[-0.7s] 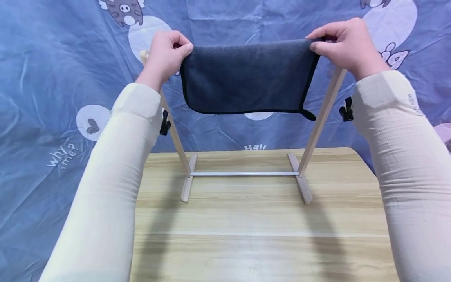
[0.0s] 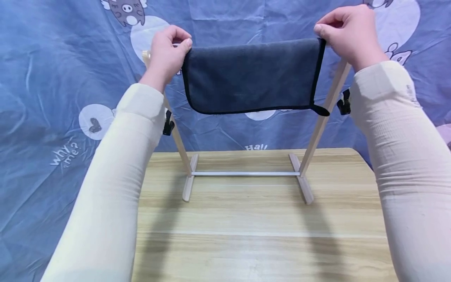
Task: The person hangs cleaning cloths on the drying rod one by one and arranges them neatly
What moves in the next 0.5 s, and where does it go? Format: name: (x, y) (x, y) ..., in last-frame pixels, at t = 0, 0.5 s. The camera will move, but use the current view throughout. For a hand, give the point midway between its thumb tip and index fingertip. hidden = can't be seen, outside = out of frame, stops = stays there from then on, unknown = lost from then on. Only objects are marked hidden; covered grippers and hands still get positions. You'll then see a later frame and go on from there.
left hand: (194, 38) (200, 51)
right hand: (323, 23) (315, 41)

